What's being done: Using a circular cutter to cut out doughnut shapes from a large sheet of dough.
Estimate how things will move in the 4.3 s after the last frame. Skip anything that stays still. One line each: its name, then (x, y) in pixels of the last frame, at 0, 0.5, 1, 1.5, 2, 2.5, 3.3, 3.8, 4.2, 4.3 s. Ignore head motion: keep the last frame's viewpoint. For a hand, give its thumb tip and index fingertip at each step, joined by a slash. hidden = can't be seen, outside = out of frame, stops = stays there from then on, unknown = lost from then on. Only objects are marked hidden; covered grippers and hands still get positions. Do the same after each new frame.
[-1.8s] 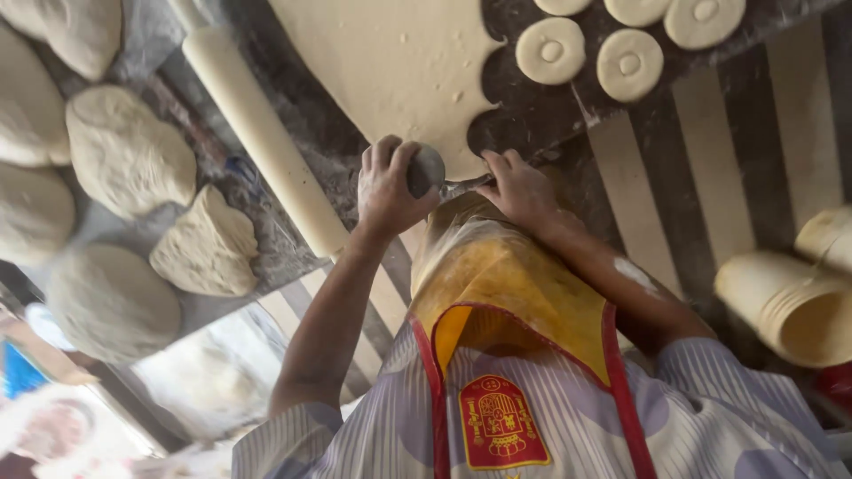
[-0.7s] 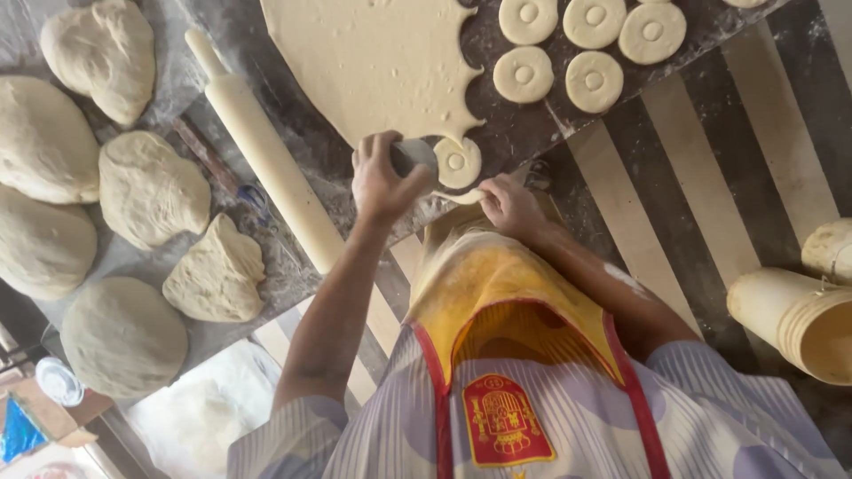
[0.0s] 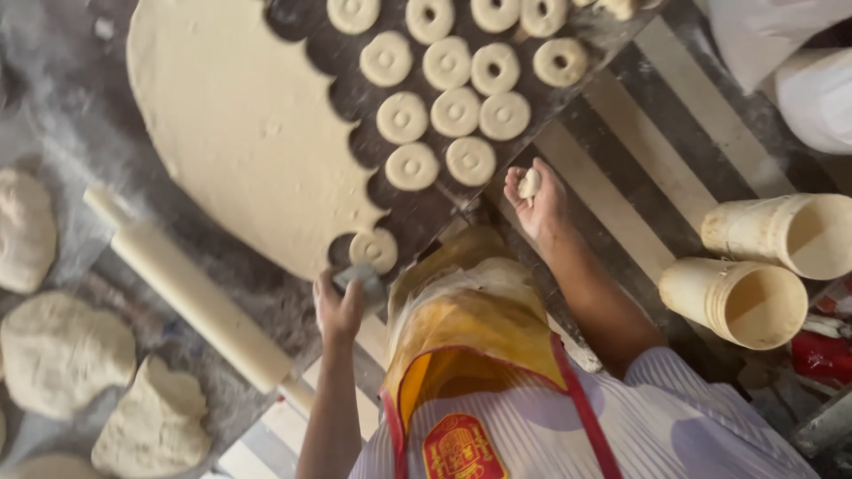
round metal doughnut cutter: (357, 283) (367, 285) (360, 293) (312, 344) stops
raw doughnut ring: (373, 250) (373, 250) (407, 230) (409, 258) (387, 274) (403, 200) (473, 144) outside outside outside
left hand: (360, 278)/(341, 264) (369, 287)/(340, 278) (372, 285)/(335, 284) (392, 275)/(379, 264) (384, 291)/(379, 283) (333, 273)/(337, 271) (405, 249)/(408, 242) (441, 231)/(439, 221) (456, 226)/(434, 209) (443, 229)/(421, 214)
right hand: (545, 154)/(528, 161) outside (414, 229)/(422, 209) (413, 231)/(412, 223) (398, 244)/(385, 227) (412, 193)/(393, 190) (483, 126)/(469, 125) outside (454, 187)/(447, 192) (467, 150)/(462, 153)

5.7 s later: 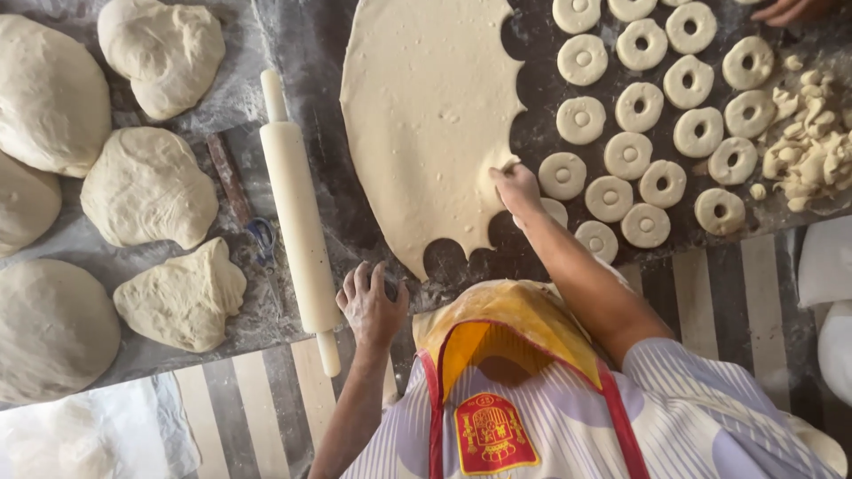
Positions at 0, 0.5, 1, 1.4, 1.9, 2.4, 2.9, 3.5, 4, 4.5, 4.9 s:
round metal doughnut cutter: (383, 289) (388, 273) (461, 131) outside outside outside outside outside outside outside outside
rolled sheet of dough: (433, 120) (333, 84) stops
left hand: (403, 287)/(380, 264) (404, 271)/(374, 249) (468, 128)/(444, 99) outside outside outside outside outside outside outside outside
right hand: (502, 165)/(503, 170) (519, 147)/(522, 140) (482, 126)/(471, 136) outside outside outside outside outside outside outside (499, 27)/(484, 3)

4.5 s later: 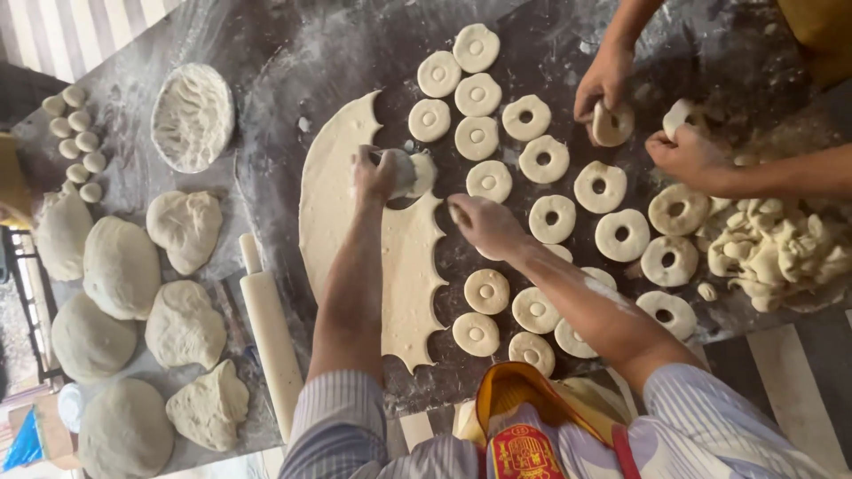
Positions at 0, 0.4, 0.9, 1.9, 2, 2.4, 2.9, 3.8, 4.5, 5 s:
round metal doughnut cutter: (397, 173) (427, 211) (443, 221) (433, 267) (415, 273) (438, 328) (385, 334) (360, 349) (346, 328) (324, 338)
strip of dough trimmings: hidden hidden hidden hidden hidden hidden (457, 375) (402, 422) (366, 419) (358, 411)
left hand: (393, 156)/(373, 151) (438, 210)/(422, 195) (457, 219)/(432, 202) (441, 269)/(423, 251) (424, 275)/(408, 257) (451, 339)/(440, 313) (400, 332)/(388, 310) (372, 347)/(365, 329) (366, 318)/(346, 303) (331, 313)/(314, 298)
right hand: (457, 211)/(455, 200) (475, 221)/(457, 200) (476, 225)/(476, 218) (474, 284)/(471, 276) (473, 296)/(468, 287) (465, 327)/(459, 313) (455, 379)/(460, 365) (400, 436)/(401, 417) (378, 439)/(378, 423) (370, 435)/(362, 421)

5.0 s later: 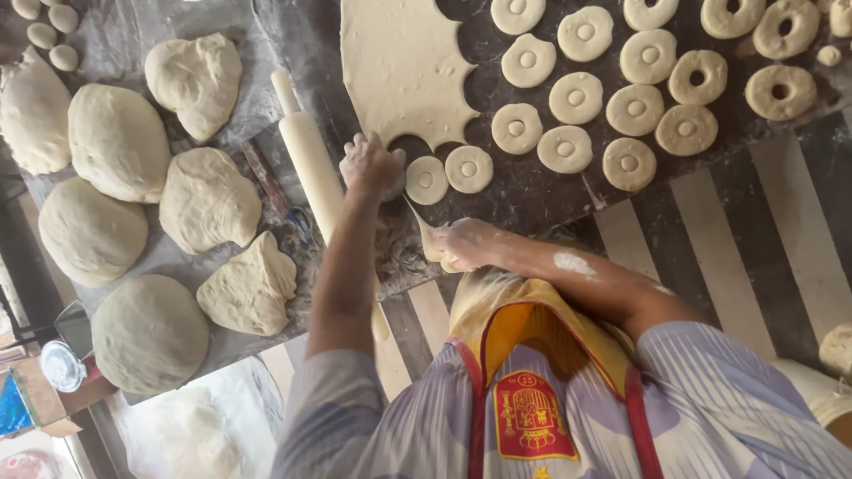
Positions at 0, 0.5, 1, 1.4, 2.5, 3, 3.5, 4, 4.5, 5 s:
round metal doughnut cutter: (386, 177) (385, 243) (373, 264) (387, 273) (383, 280) (370, 280) (347, 141) outside outside outside
rolled sheet of dough: (402, 67) (402, 67) (402, 67) (402, 67) (402, 67) (369, 102) outside stops
strip of dough trimmings: (434, 242) (533, 245) outside outside hidden hidden hidden hidden hidden hidden
left hand: (391, 147)/(368, 136) (386, 228)/(361, 214) (373, 245)/(343, 248) (384, 254)/(350, 260) (395, 270)/(368, 260) (395, 274)/(360, 252) (347, 138)/(324, 125) outside outside outside
right hand: (450, 263)/(440, 251) (541, 264)/(547, 244) outside outside (436, 133)/(454, 102) (448, 118)/(457, 109) (434, 38)/(433, 19) outside outside outside

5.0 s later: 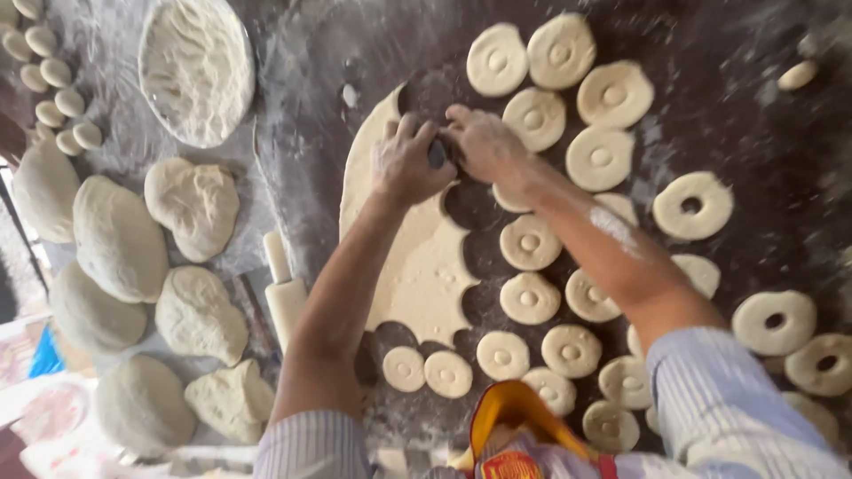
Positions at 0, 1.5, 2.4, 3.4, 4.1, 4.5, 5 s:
round metal doughnut cutter: (438, 152) (395, 215) (418, 287) (403, 282) (341, 269) (397, 266) (371, 239)
stringy bunch of dough trimmings: hidden hidden hidden (423, 312) (408, 300) (412, 309) (401, 321)
left hand: (443, 156)/(431, 127) (410, 219)/(389, 199) (431, 284)/(419, 263) (408, 290)/(398, 257) (355, 258)/(338, 240) (412, 263)/(402, 236) (386, 225)/(368, 205)
right hand: (459, 144)/(444, 126) (463, 223)/(452, 211) (466, 299)/(450, 269) (422, 324)/(414, 294) (429, 305)/(434, 290) (418, 273)/(421, 241) (421, 305)/(430, 294)

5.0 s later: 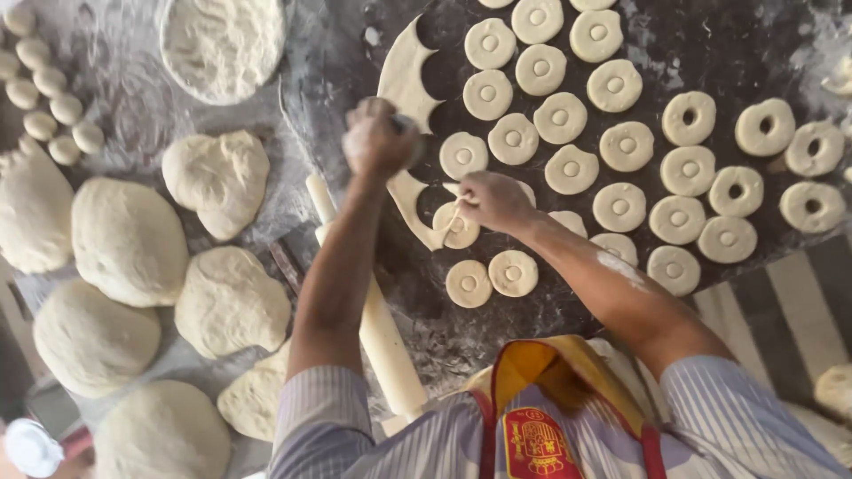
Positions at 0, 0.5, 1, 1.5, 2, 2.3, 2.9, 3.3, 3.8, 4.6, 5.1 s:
round metal doughnut cutter: (401, 137) (437, 83) (393, 101) (428, 54) (388, 58) (363, 95) (371, 95) (372, 77) stops
stringy bunch of dough trimmings: (439, 216) (463, 198) (478, 186) (488, 126) (473, 117) (472, 94) (460, 69) (443, 40) (580, 223) (542, 411) (407, 467)
round dough disc with stamped centre: hidden hidden hidden hidden outside outside outside (446, 81) (450, 149) (434, 183) (434, 183)
left hand: (413, 121)/(393, 107) (478, 77)/(458, 55) (422, 43)/(393, 35) (468, 11)/outside outside/(385, 5) (377, 49)/(347, 40) (372, 52)/(344, 50) (366, 43)/(339, 42) (441, 157)/(427, 144) (520, 387)/(545, 379) (375, 473)/(382, 444)
right hand: (456, 196)/(462, 186) (449, 184)/(441, 151) (483, 164)/(483, 153) (472, 73)/(479, 27) (472, 90)/(473, 81) (458, 68)/(454, 48) (446, 44)/(445, 34) (432, 32)/(433, 9) (585, 218)/(600, 197) (553, 436)/(534, 408) (516, 442)/(495, 413)

